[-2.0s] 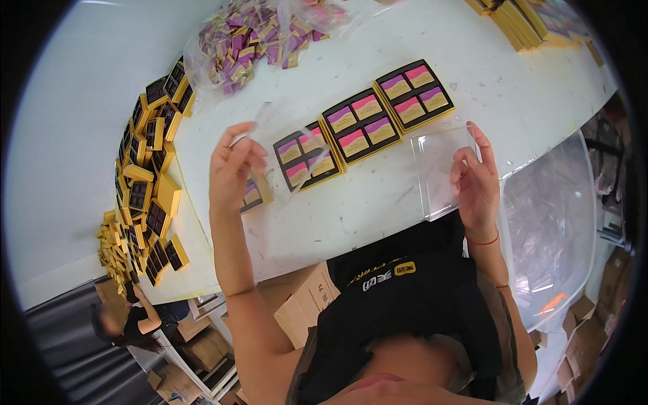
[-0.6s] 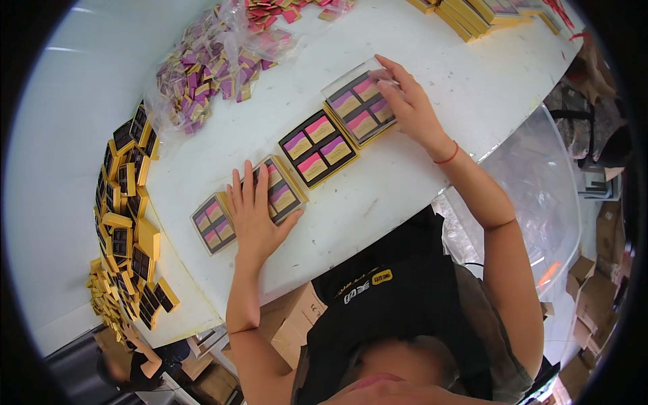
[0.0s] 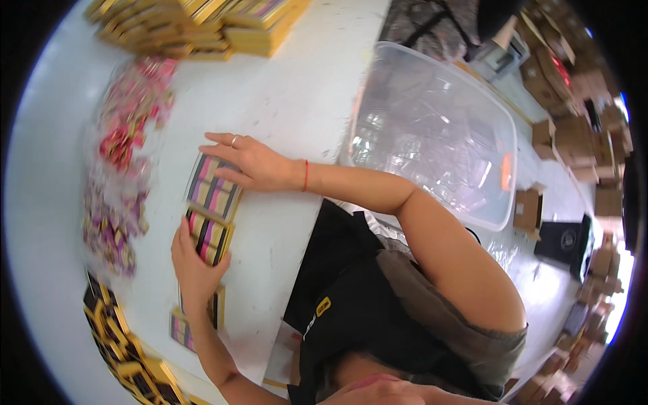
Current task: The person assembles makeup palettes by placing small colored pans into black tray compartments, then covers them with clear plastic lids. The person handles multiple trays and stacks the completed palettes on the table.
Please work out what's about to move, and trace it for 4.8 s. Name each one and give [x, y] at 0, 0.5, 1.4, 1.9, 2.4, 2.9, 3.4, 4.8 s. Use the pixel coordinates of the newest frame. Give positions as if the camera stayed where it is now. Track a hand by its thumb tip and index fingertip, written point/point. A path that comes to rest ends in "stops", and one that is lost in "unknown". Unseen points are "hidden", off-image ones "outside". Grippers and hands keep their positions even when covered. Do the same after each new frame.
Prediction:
filled gold palette box: [183, 330] [183, 330] [183, 330] [183, 330] [183, 330] [183, 330] [183, 330] [212, 161]
filled gold palette box: [210, 307] [210, 307] [210, 307] [210, 307] [200, 318] [164, 243] [211, 169] [216, 189]
filled gold palette box: [208, 239] [215, 250] [243, 262] [247, 267] [252, 260] [219, 167] [218, 186] [230, 193]
filled gold palette box: [215, 188] [215, 188] [215, 188] [215, 188] [215, 188] [215, 188] [215, 188] [237, 200]
clear plastic lid: [208, 307] [208, 307] [208, 307] [208, 307] [211, 305] [176, 222] [217, 160] hidden
clear plastic lid: hidden hidden [245, 262] [246, 268] [251, 261] [217, 166] hidden hidden
left hand: [225, 256]/[182, 218] [232, 270]/[192, 229] [268, 286]/[202, 254] [264, 287]/[214, 255] [251, 312]/[201, 275] [210, 247]/[148, 207] [232, 238]/[163, 202] [162, 221]/[177, 196]
right hand: [227, 169]/[209, 149] [412, 154]/[406, 130] [253, 243]/[217, 237] [278, 275]/[221, 264] [285, 262]/[236, 268] [250, 179]/[201, 176] [227, 155]/[209, 121] [239, 138]/[217, 133]

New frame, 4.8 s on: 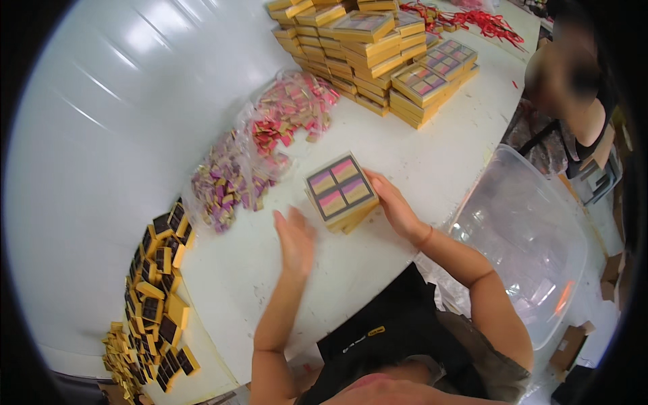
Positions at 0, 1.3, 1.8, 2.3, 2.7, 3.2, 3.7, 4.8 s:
filled gold palette box: [341, 189] outside hidden hidden hidden hidden hidden hidden
filled gold palette box: [345, 210] outside hidden hidden hidden hidden hidden hidden
filled gold palette box: [349, 219] [319, 4] hidden hidden hidden hidden hidden hidden
filled gold palette box: [352, 226] [325, 8] hidden hidden hidden hidden hidden hidden
gold box with black tray: [177, 310] [177, 310] [177, 310] [200, 303] [240, 305] [283, 246] [304, 231] [324, 227]
gold box with black tray: [168, 331] [168, 331] [168, 331] [168, 331] [168, 331] [190, 310] [294, 270] [361, 241]
gold box with black tray: [187, 360] [187, 360] [187, 360] [187, 360] [187, 360] [187, 360] [187, 360] [210, 342]
left hand: [283, 210]/[301, 200] outside/[295, 1] [210, 201]/[196, 199] [214, 302]/[198, 299] [213, 300]/[211, 296] [213, 320]/[203, 317] [290, 300]/[285, 289] [230, 347]/[211, 343]
right hand: [376, 183]/[358, 170] outside [372, 74]/[347, 57] [267, 276]/[242, 261] [285, 297]/[242, 282] [332, 255]/[295, 210] [334, 241]/[319, 214] [351, 229]/[332, 198]

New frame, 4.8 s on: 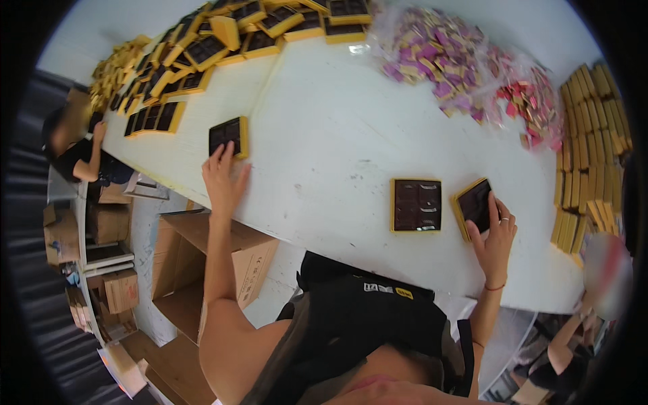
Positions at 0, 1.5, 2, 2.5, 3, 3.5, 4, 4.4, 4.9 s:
gold box with black tray: [474, 208] [468, 214] [498, 238] stops
gold box with black tray: [229, 139] [422, 198] stops
gold box with black tray: [169, 116] [278, 182] [378, 181] [371, 180] stops
purple and gold pan: hidden hidden hidden hidden hidden hidden [457, 121] [460, 176] [431, 181]
purple and gold pan: hidden hidden hidden hidden hidden hidden hidden [416, 64] [405, 83]
left hand: [246, 166]/[232, 145] [296, 213]/[276, 179] [388, 199]/[395, 160] [411, 60]/[398, 34] [404, 45]/[385, 28] [411, 72]/[406, 59] [419, 65]/[415, 58] [420, 71]/[415, 63] [390, 73]/[390, 65]
right hand: [471, 226]/[494, 196] [444, 246]/[476, 197] [460, 241]/[485, 205] [436, 67]/[439, 51] [465, 59]/[473, 65] [437, 88]/[442, 80] [463, 117]/[457, 106] [461, 177]/[464, 170] [432, 188]/[430, 182]

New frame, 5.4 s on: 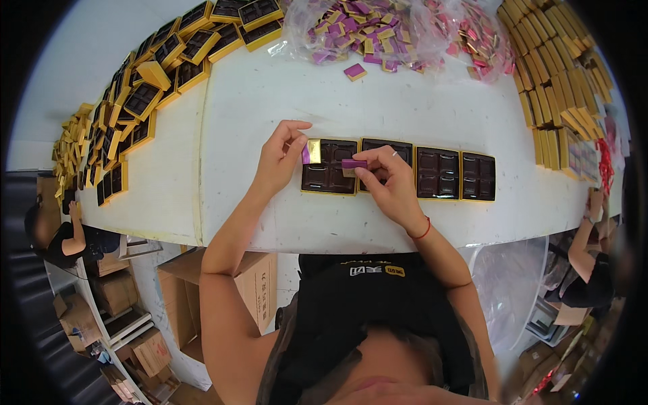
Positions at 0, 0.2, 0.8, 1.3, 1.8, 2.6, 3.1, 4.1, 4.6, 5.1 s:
purple and gold pan: [353, 167] [360, 167] [340, 175] [340, 181] stops
purple and gold pan: [312, 152] [320, 141] [320, 155] stops
purple and gold pan: [354, 72] [354, 72] [354, 72] [354, 72] [365, 70] [333, 90] [378, 152] [377, 160] stops
purple and gold pan: hidden hidden hidden hidden hidden [352, 72] [401, 176] [398, 188] stops
purple and gold pan: hidden hidden hidden hidden hidden hidden hidden hidden [405, 93] [428, 153]
purple and gold pan: hidden hidden hidden hidden hidden hidden hidden hidden [438, 90] [455, 185]
left hand: [302, 135]/[309, 124] [309, 134]/[315, 122] [327, 190]/[320, 144] [328, 201]/[321, 148] [360, 88]/[361, 75] [330, 92]/[333, 82] [371, 146]/[385, 139] [359, 37]/[357, 32] [395, 93]/[401, 83] [416, 148]/[427, 142]
right hand: [360, 173]/[357, 159] [364, 172]/[362, 158] [349, 182]/[348, 165] [353, 194]/[351, 186] [377, 48]/[374, 44] [354, 73]/[357, 64] [407, 175]/[400, 165] [383, 34]/[380, 29] [446, 91]/[437, 77] [468, 191]/[467, 192]

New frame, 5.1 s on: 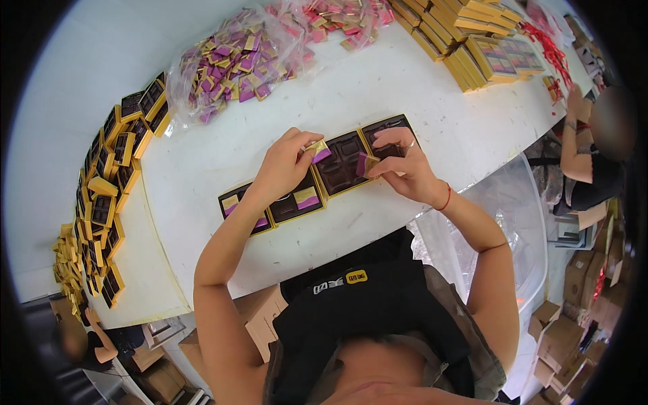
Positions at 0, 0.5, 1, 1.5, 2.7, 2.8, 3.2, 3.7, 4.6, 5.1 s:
purple and gold pan: hidden hidden hidden [215, 77] [373, 139] [373, 140] [380, 135] stops
purple and gold pan: hidden hidden hidden hidden [418, 141] [415, 142] [405, 150] [401, 152] [407, 150] [407, 150]
left hand: [312, 152]/[321, 140] [342, 193]/[326, 143] [333, 184]/[318, 142] [220, 83]/[221, 83] [365, 137]/[371, 132] [365, 138]/[372, 132] [367, 153]/[374, 130] [379, 174]/[379, 139] [355, 175]/[363, 152] [320, 46]/[320, 40]
right hand: [383, 164]/[376, 167] [371, 166]/[369, 161] [365, 194]/[362, 186] [241, 70]/[240, 63] [422, 143]/[416, 135] [420, 143]/[413, 136] [409, 148]/[402, 137] [408, 171]/[402, 150] [387, 113]/[380, 95] [344, 38]/[343, 32]

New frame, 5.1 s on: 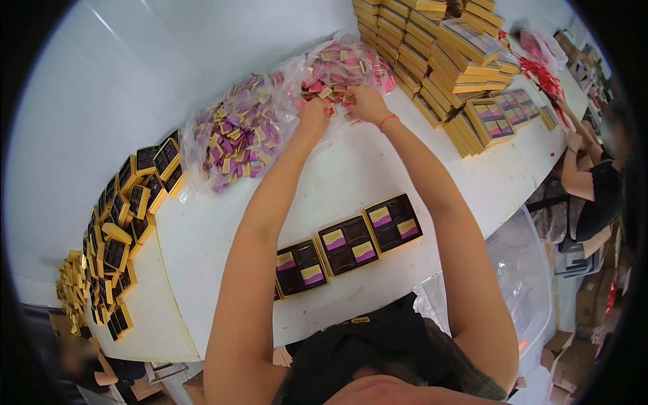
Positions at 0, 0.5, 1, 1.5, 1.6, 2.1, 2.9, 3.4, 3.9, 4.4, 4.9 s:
pink and gold pan: hidden [329, 107] [228, 276] [237, 299] [241, 297] [247, 295] [247, 295] [247, 295] [247, 295] [247, 295] hidden
pink and gold pan: [347, 98] [352, 128] [298, 235] [260, 263] [261, 266] stops
pink and gold pan: hidden hidden hidden hidden hidden hidden [317, 117] [324, 155] [306, 268] [308, 271] [294, 277]
pink and gold pan: hidden hidden hidden hidden hidden hidden [337, 97] [345, 128] [310, 233] [321, 244] [309, 250]
left hand: [327, 114]/[327, 108] [336, 118]/[329, 103] [236, 268]/[229, 271] [257, 300]/[244, 290] [263, 301]/[246, 285] [275, 305]/[254, 281] [323, 125]/[313, 115] [320, 158]/[317, 154] [299, 278]/[294, 266] [301, 292]/[297, 275] [323, 123]/[322, 115]
right hand: [349, 106]/[348, 99] [350, 139]/[348, 128] [307, 232]/[293, 223] [266, 259]/[259, 253] [267, 262]/[261, 257] [283, 264]/[277, 262] [338, 101]/[340, 97] [353, 134]/[348, 136] [308, 247]/[317, 241] [323, 251]/[311, 250] [335, 112]/[333, 100]

